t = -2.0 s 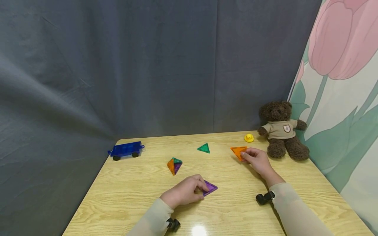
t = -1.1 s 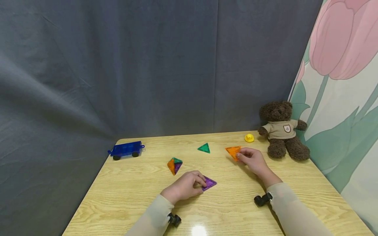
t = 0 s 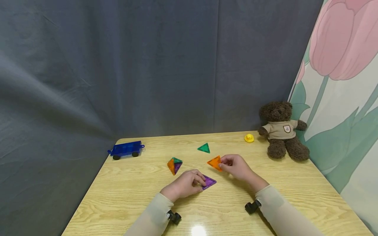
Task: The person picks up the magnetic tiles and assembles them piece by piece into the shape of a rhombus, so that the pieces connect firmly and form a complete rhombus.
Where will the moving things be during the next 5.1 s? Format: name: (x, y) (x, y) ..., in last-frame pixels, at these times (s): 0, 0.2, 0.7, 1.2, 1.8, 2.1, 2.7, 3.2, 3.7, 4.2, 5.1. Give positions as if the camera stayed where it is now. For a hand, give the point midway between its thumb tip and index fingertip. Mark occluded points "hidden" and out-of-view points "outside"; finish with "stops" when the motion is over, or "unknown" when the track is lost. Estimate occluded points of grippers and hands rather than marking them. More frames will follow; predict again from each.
orange triangular magnetic tile: (216, 163) (214, 165) (212, 167) (211, 170) (209, 174) stops
right hand: (223, 164) (222, 166) (219, 169) (218, 172) (217, 174) (216, 177) (216, 177) (216, 177) (221, 165) (221, 155) (218, 149)

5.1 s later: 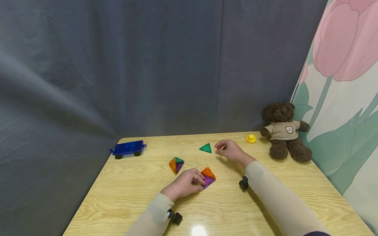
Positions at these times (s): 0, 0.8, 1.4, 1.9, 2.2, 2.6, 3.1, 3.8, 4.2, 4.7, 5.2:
green triangular magnetic tile: (206, 148) (206, 148) (206, 148) (206, 148) (209, 149) (214, 149) (219, 151) (221, 151) (223, 151) (225, 153) (226, 153)
right hand: (220, 149) (215, 148) (212, 148) (211, 149) (214, 150) (218, 150) (222, 152) (225, 151) (227, 152) (232, 154) (234, 154)

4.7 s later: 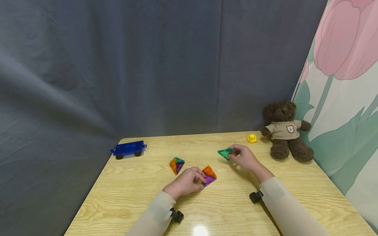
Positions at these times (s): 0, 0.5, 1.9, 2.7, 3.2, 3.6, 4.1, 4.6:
green triangular magnetic tile: (226, 153) (226, 153) (217, 169) (216, 171) (214, 174) (211, 178) stops
left hand: (210, 185) (210, 183) (210, 182) (209, 178) stops
right hand: (232, 154) (234, 154) (225, 167) (223, 168) (221, 171) (218, 175) stops

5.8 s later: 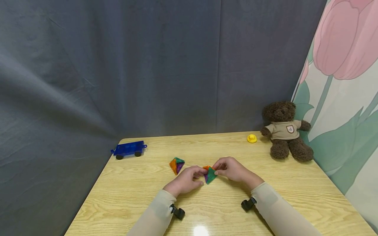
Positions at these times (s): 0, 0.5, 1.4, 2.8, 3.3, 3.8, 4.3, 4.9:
multicolored magnetic tile pyramid: (177, 165) (177, 165) hidden (177, 164) (178, 167) (182, 169) (186, 171) (192, 173)
left hand: (210, 178) (210, 177) (199, 159) (182, 162) (183, 165) (187, 168) (190, 170) (196, 172)

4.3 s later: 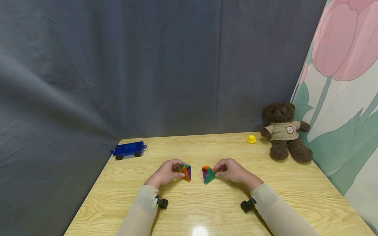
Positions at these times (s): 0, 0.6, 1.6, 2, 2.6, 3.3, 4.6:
multicolored magnetic tile pyramid: (185, 172) (191, 174) (197, 176) (197, 176) (198, 175) (198, 173) (199, 171)
left hand: (190, 170) (196, 172) (201, 173) (201, 173) (202, 173) (201, 172) (199, 170)
right hand: (219, 174) (219, 174) (218, 175) (218, 175) (217, 173) (218, 170) (219, 166)

